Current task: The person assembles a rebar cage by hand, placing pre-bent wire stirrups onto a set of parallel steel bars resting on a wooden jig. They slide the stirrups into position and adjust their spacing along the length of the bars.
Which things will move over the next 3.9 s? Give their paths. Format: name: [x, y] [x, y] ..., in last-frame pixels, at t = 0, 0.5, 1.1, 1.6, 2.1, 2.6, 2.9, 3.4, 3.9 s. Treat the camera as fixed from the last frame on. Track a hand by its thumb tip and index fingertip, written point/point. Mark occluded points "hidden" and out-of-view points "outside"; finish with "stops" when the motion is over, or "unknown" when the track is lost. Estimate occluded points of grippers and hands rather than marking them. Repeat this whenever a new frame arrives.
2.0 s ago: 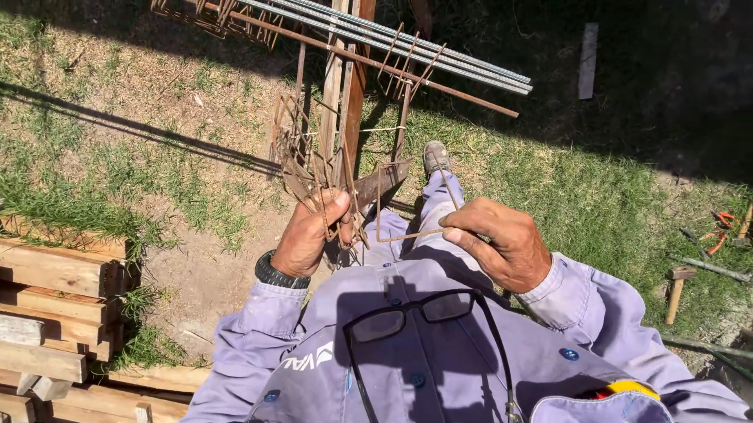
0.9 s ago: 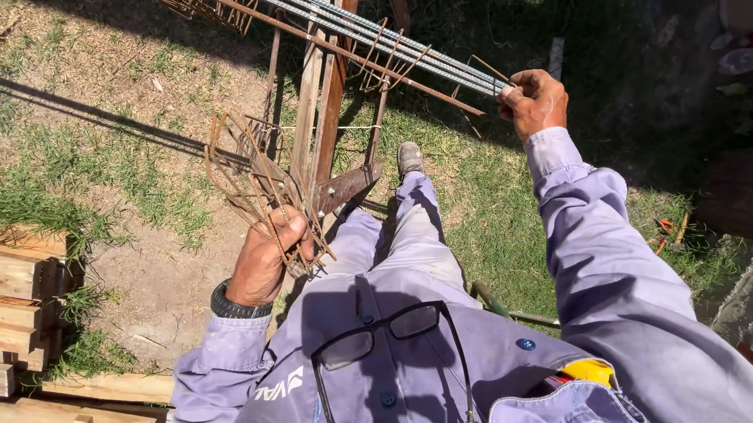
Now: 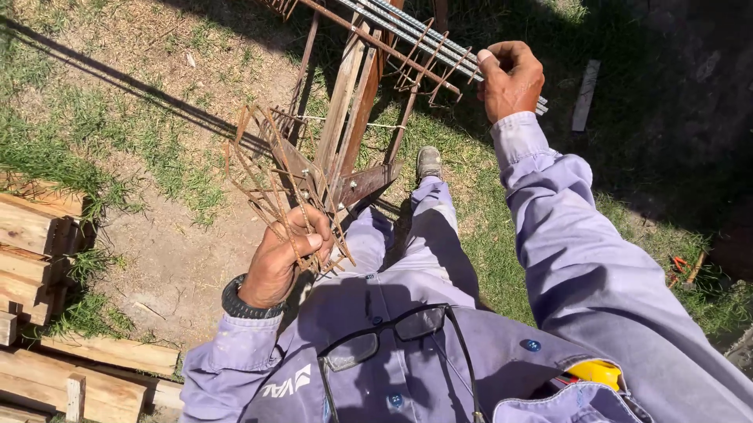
bundle of rusty wire stirrups: [280, 188] [285, 175] [261, 187] [258, 190] [242, 186] [238, 178] [238, 180] [248, 181] [282, 197]
rusty rectangular wire stirrup: [453, 73] [467, 86] stops
rusty rectangular wire stirrup: hidden hidden [329, 150] [386, 142] [396, 125] [355, 149] [371, 165] [361, 158] [385, 133]
left hand: [319, 239]/[325, 235] [331, 225]/[345, 216] [310, 213]/[328, 220] [295, 206]/[319, 221] [274, 196]/[289, 223] [278, 194]/[291, 223] [295, 201]/[310, 228] [293, 198]/[308, 226] [303, 211]/[312, 241]
right hand: [484, 53]/[486, 56] [353, 238]/[352, 235] [368, 224]/[371, 219] [369, 209]/[372, 199] [375, 192]/[380, 186] [376, 200]/[379, 200] [377, 198]/[380, 203] [363, 179]/[370, 184] [355, 197]/[364, 190]

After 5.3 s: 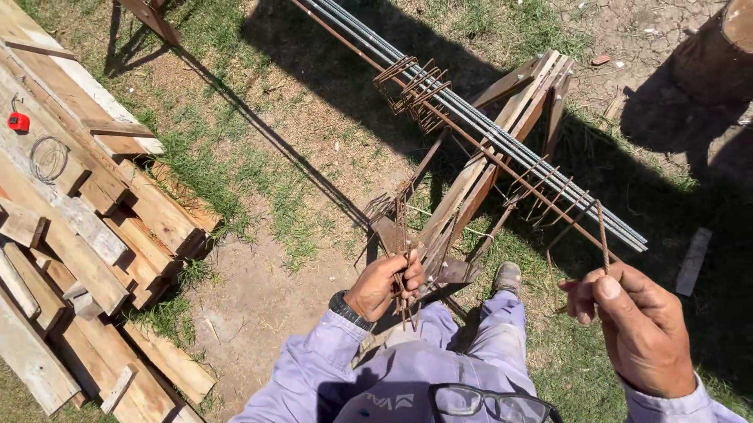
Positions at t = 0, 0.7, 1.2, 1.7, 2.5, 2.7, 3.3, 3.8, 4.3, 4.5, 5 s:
bundle of rusty wire stirrups: [404, 253] [413, 237] [420, 239] [421, 234] [414, 244] [419, 241] [390, 232] [394, 242] [400, 254] [396, 250] [400, 246]
rusty rectangular wire stirrup: [582, 247] [706, 348] [662, 284] [629, 246] [589, 221] stops
rusty rectangular wire stirrup: hidden hidden hidden hidden hidden hidden [444, 208] [442, 202] [453, 193] [460, 193] [489, 205]
left hand: [416, 251]/[408, 272] [414, 243]/[405, 268] [426, 244]/[424, 271] [425, 242]/[426, 271] [420, 247]/[424, 276] [424, 242]/[427, 271] [401, 233]/[416, 241] [392, 230]/[393, 243] [411, 251]/[412, 266] [414, 256]/[422, 261] [419, 269]/[429, 270]
right hand: [605, 283]/[589, 299] [744, 373]/[738, 353] [692, 289]/[704, 282] [628, 245]/[633, 241] [578, 224]/[581, 222] [507, 248]/[506, 239] [487, 249]/[482, 246] [489, 250]/[482, 247] [481, 234]/[472, 231] [485, 237]/[477, 233] [465, 279]/[474, 256]

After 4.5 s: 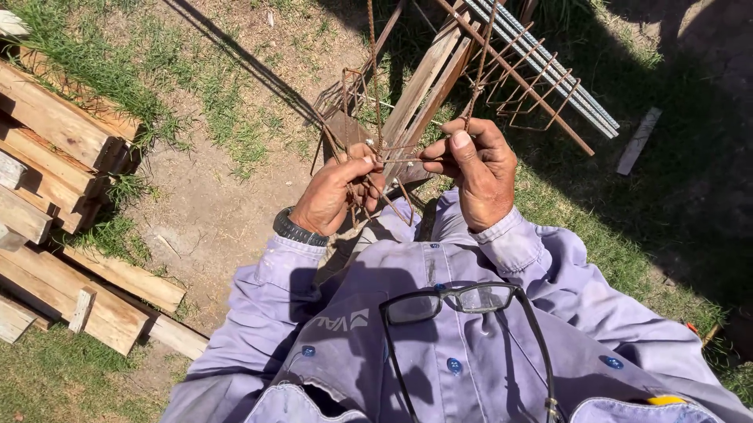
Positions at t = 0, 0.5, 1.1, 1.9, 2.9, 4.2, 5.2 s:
bundle of rusty wire stirrups: [353, 153] [357, 149] [377, 172] [363, 150] [374, 146] [355, 149] [345, 154]
rusty rectangular wire stirrup: [429, 76] [465, 91] [551, 170] [611, 147] [593, 99] [589, 94] [553, 91]
cluster of rusty wire stirrups: [511, 68] [511, 68] [511, 68] [511, 68] [511, 68] [501, 59] [500, 57]
left hand: [375, 160]/[383, 163] [381, 174]/[391, 174] [391, 183]/[398, 196] [383, 170]/[389, 180] [403, 165]/[411, 176] [385, 172]/[395, 182] [379, 174]/[384, 175]
right hand: [458, 132]/[447, 127] [433, 182]/[443, 155] [605, 167]/[587, 168] [639, 169]/[634, 169] [592, 105]/[592, 91] [518, 58]/[511, 63] [559, 93]/[572, 91]

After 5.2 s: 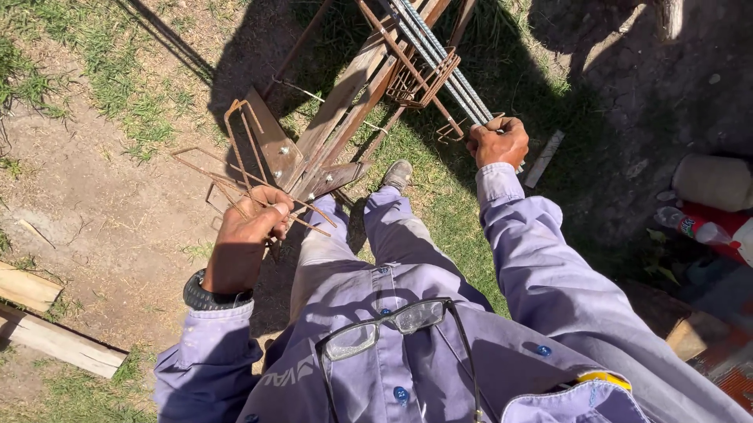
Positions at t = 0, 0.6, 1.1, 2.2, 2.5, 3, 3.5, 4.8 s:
bundle of rusty wire stirrups: [241, 182] [247, 195] [246, 179] [253, 134] [263, 126] [330, 151] [402, 203] [347, 197]
rusty rectangular wire stirrup: [468, 128] [440, 96] [440, 96] hidden hidden hidden hidden hidden
rusty rectangular wire stirrup: hidden hidden [305, 231] [429, 256] [520, 245] [529, 214] [447, 212] [495, 226]
left hand: [281, 208]/[288, 206] [286, 221]/[286, 210] [297, 207]/[294, 200] [247, 140]/[250, 139] [243, 125]/[249, 125] [310, 162]/[308, 163] [383, 223]/[378, 225] [371, 208]/[348, 205]
right hand: [475, 128]/[486, 128] [377, 149]/[384, 151] [324, 243]/[313, 242] [432, 268]/[431, 277] [522, 261]/[519, 257] [534, 207]/[530, 212] [459, 210]/[458, 200] [544, 249]/[547, 237]

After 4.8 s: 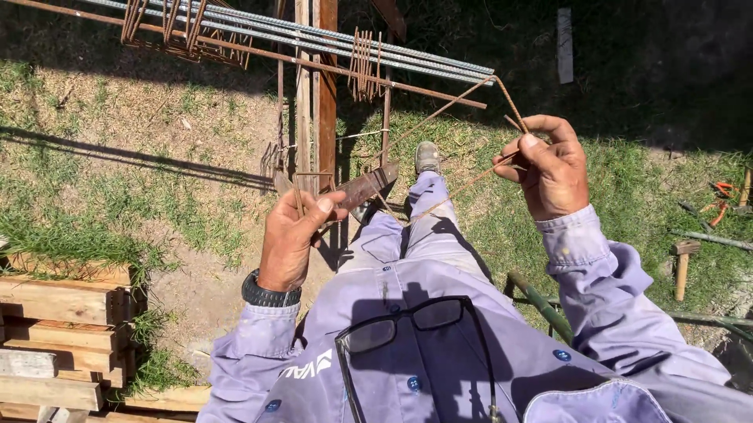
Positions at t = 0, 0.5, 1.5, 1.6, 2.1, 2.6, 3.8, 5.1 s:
bundle of rusty wire stirrups: [308, 202] [334, 201] [386, 173] [387, 171] [372, 173] [354, 197] [350, 181] [412, 219]
rusty rectangular wire stirrup: [453, 147] [418, 200] [519, 105] [505, 95] [432, 78] [396, 70] stops
rusty rectangular wire stirrup: hidden hidden hidden hidden hidden hidden [382, 152] [427, 205]
left hand: [331, 199]/[317, 208] [365, 209]/[341, 209] [392, 199]/[401, 199] [388, 200]/[397, 197] [374, 201]/[384, 196] [353, 207]/[362, 204] [329, 188]/[355, 191] [434, 210]/[426, 209]
right hand: [524, 136]/[526, 123] [480, 155]/[476, 144] [524, 114]/[518, 127] [513, 102]/[508, 117] [434, 74]/[437, 78] [405, 51]/[405, 52] [432, 137]/[431, 130] [443, 194]/[435, 186]

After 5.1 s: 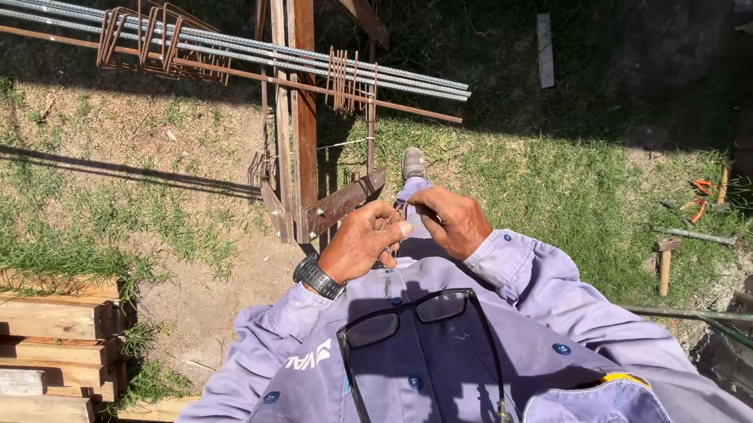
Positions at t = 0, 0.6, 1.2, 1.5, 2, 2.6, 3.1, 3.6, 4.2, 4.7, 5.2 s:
bundle of rusty wire stirrups: [388, 235] [364, 191] [345, 193] [338, 192] [334, 191] hidden hidden hidden hidden hidden hidden
rusty rectangular wire stirrup: [400, 223] [460, 201] [461, 96] [422, 91] [383, 86] [388, 80] stops
rusty rectangular wire stirrup: hidden hidden hidden hidden hidden [392, 205] [438, 218] [491, 109] [427, 95] [436, 96] outside
left hand: [409, 227]/[402, 225] [363, 176]/[368, 191] [335, 192]/[344, 184] [338, 198]/[340, 193] [338, 213]/[339, 199] [384, 206]/[389, 193] [431, 216]/[442, 209] [380, 216]/[375, 201] [371, 228]/[365, 216] [362, 221]/[358, 207] [358, 227]/[352, 216]
right hand: [417, 210]/[409, 204] [478, 200]/[473, 196] [470, 103]/[468, 108] [432, 104]/[432, 105] [395, 107]/[393, 107] [406, 186]/[401, 176] [449, 218]/[452, 215] [499, 126]/[491, 135] [421, 112]/[418, 122] [437, 97]/[436, 94] outside

